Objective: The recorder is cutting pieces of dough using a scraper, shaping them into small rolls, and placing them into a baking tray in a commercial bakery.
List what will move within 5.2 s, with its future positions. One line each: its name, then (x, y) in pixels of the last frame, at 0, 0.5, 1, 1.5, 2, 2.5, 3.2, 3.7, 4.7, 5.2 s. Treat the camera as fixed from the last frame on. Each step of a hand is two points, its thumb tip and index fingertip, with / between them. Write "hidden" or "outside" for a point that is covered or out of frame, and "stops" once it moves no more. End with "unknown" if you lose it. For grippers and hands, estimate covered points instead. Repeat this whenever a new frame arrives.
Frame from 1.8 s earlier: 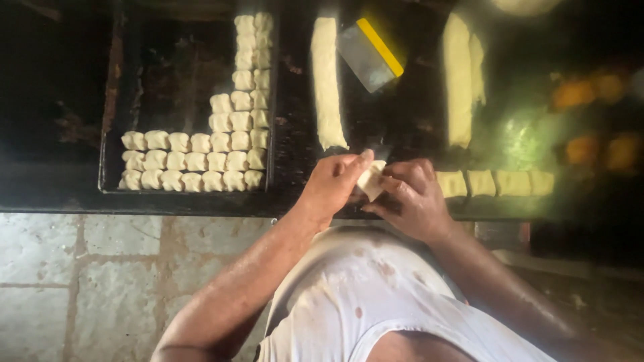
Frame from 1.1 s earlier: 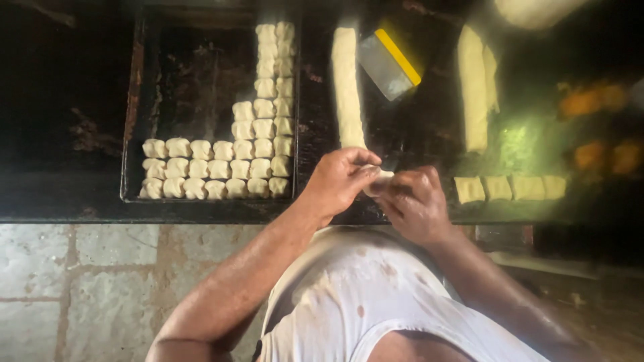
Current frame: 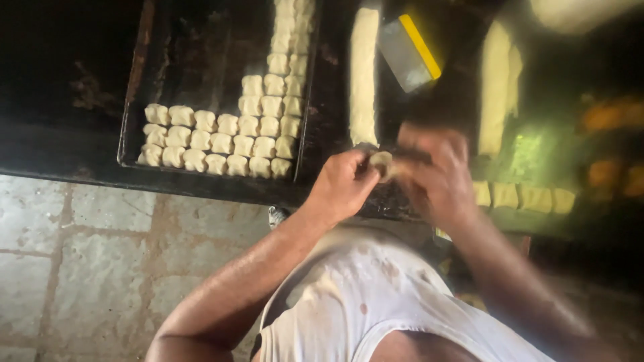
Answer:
small dough piece: (380, 164) (357, 172) (289, 53) (312, 60) (305, 61) (285, 60) stops
small dough piece: (481, 193) (481, 193) (481, 193) (481, 193) (481, 193) (496, 185) (452, 183) (463, 183) (406, 156) (397, 158)
left hand: (378, 168)/(380, 157) (300, 141)/(295, 109) (252, 110)/(244, 86) (313, 66)/(316, 50) (296, 55)/(299, 53) (399, 158)/(401, 138) (418, 170)/(422, 174) (436, 191)/(433, 158) (399, 162)/(397, 146) (394, 170)/(397, 153)
right hand: (391, 175)/(388, 159) (372, 174)/(374, 158) (328, 75)/(335, 44) (408, 124)/(408, 105) (537, 183)/(536, 182) (475, 201)/(484, 197) (419, 201)/(430, 178) (444, 182)/(449, 174) (501, 137)/(499, 136) (402, 184)/(402, 162)

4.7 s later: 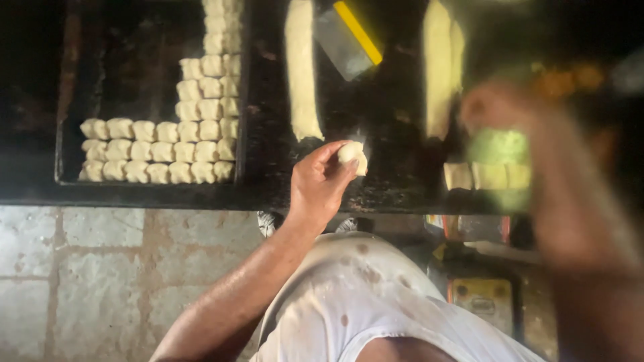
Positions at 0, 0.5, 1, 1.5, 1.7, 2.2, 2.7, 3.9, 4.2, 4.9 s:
small dough piece: (352, 157) (340, 161) (274, 169) (221, 70) (253, 57) (267, 58) (234, 58) stops
small dough piece: (458, 176) (458, 176) (458, 176) (458, 176) (458, 176) (458, 176) (500, 182) (363, 177) (355, 170) (369, 175)
left hand: (356, 162)/(354, 146) (348, 172)/(350, 154) (295, 172)/(280, 139) (232, 91)/(218, 69) (254, 55)/(253, 37) (264, 55)/(268, 48) (363, 146)/(366, 122) (361, 188)/(367, 175) (367, 182)/(370, 174) (366, 183)/(353, 177)
right hand: (466, 123)/(465, 122) (361, 184)/(353, 163) (313, 170)/(285, 151) (251, 58)/(244, 42) (349, 80)/(339, 70) (531, 178)/(527, 173) (491, 194)/(493, 191) (377, 184)/(375, 176) (374, 172)/(375, 158) (386, 180)/(381, 160)

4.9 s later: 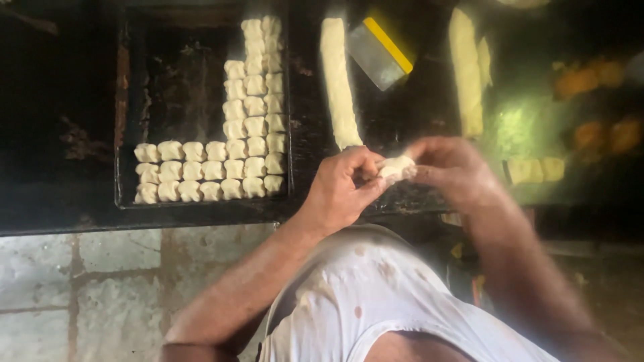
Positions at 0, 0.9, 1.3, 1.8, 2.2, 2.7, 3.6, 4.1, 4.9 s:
small dough piece: (396, 169) (256, 49) (273, 47) (243, 55) (251, 57) stops
small dough piece: (524, 171) (524, 171) (524, 171) (497, 181) (476, 189) (445, 183) (356, 178) (349, 168) (297, 11)
left hand: (390, 179)/(376, 174) (262, 126)/(250, 110) (262, 32)/(262, 32) (234, 45)/(234, 47) (462, 210)/(461, 169) (446, 205)/(436, 191) (360, 180)/(363, 177) (350, 168)/(336, 151) (223, 212)/(208, 191)
right hand: (408, 174)/(400, 156) (296, 27)/(302, 16) (414, 133)/(404, 126) (527, 168)/(527, 167) (464, 195)/(467, 169) (442, 175)/(436, 154) (371, 170)/(374, 169) (373, 188)/(362, 188) (300, 36)/(299, 15)

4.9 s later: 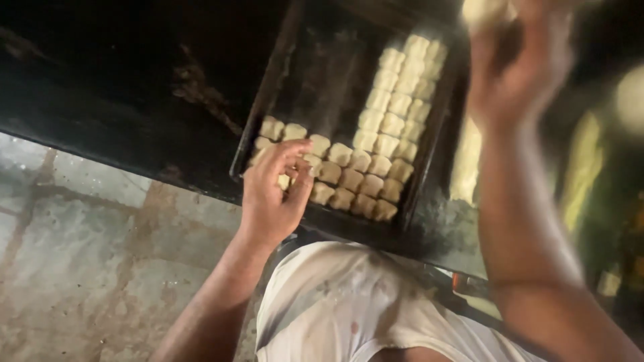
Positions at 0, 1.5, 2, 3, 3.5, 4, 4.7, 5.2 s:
small dough piece: (485, 10) (366, 9) stops
small dough piece: (609, 284) (562, 290) (426, 196) (455, 184) (481, 214) (486, 216) (477, 223) (458, 206)
thin dough scrap: (605, 149) (605, 149) (590, 144) hidden hidden hidden hidden hidden
left hand: (308, 168)/(308, 142) (467, 236)/(477, 224) (413, 199)/(416, 191) (446, 183)/(447, 172) (485, 227)/(479, 213) (470, 201)/(478, 203) (463, 234)/(464, 207) (454, 207)/(455, 196)
right hand: (469, 36)/(483, 16) (564, 304)/(566, 297) (561, 170)/(574, 155) (433, 223)/(435, 217) (483, 206)/(488, 195) (466, 232)/(482, 219) (482, 217)/(489, 211) (463, 236)/(464, 229)

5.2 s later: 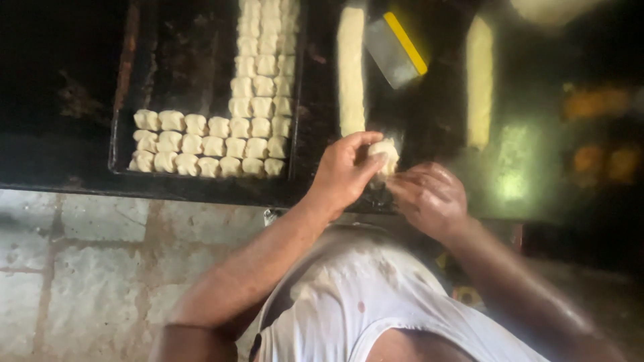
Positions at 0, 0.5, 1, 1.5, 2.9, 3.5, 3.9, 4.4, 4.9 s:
small dough piece: (383, 156) (350, 156) (368, 149) hidden (246, 106) stops
long dough strip: (351, 72) (351, 72) (351, 72) (351, 72) (351, 72) (353, 87) (546, 184) (521, 178) (535, 178)
metal dough scraper with yellow handle: (395, 50) (395, 50) (395, 50) (395, 50) (415, 45) (415, 60) stops
left hand: (386, 159)/(389, 149) (349, 156)/(313, 106) (205, 140)/(175, 106) (231, 98)/(226, 82) (283, 119)/(279, 108) (351, 137)/(339, 97) (416, 181)/(427, 165) (443, 189)/(440, 170) (442, 175)/(437, 169)
right hand: (401, 184)/(394, 176) (362, 156)/(362, 144) (377, 144)/(383, 129) (284, 100)/(274, 88) (433, 75)/(438, 59) (369, 89)/(370, 69) (618, 207)/(642, 203) (520, 199)/(537, 177) (488, 199)/(501, 179)

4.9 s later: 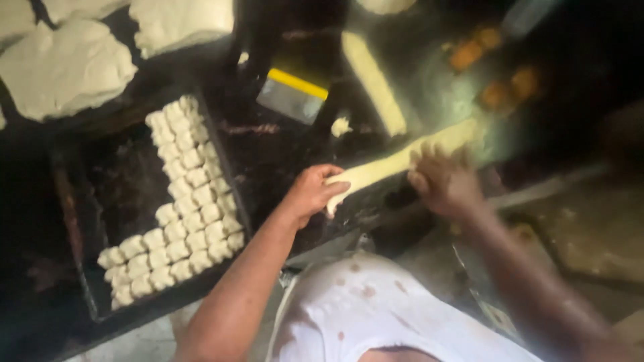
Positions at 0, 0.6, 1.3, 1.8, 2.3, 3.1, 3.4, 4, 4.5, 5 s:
long dough strip: (402, 161) (377, 160) (353, 165) (312, 169) stops
metal dough scraper with yellow handle: (293, 96) (293, 96) (293, 96) (281, 75) (327, 173) (379, 166) (417, 154) (456, 125) (258, 107) (227, 110)
small dough piece: hidden hidden hidden hidden hidden (250, 210) (250, 210) (257, 214) (261, 218) (244, 197)
left hand: (347, 185)/(345, 178) (327, 188)/(318, 166) (286, 184)/(285, 182) (240, 214)/(233, 196) (219, 211)/(206, 193) (236, 204)/(234, 191) (256, 202)/(254, 191) (257, 213)/(259, 197) (263, 224)/(256, 220) (263, 194)/(271, 186)
right hand: (406, 181)/(410, 156) (349, 205)/(347, 182) (307, 234)/(303, 200) (284, 101)/(292, 48) (320, 156)/(338, 117) (396, 142)/(394, 130) (427, 149)/(413, 135) (458, 110)/(470, 106) (282, 156)/(284, 144) (272, 201)/(260, 191)

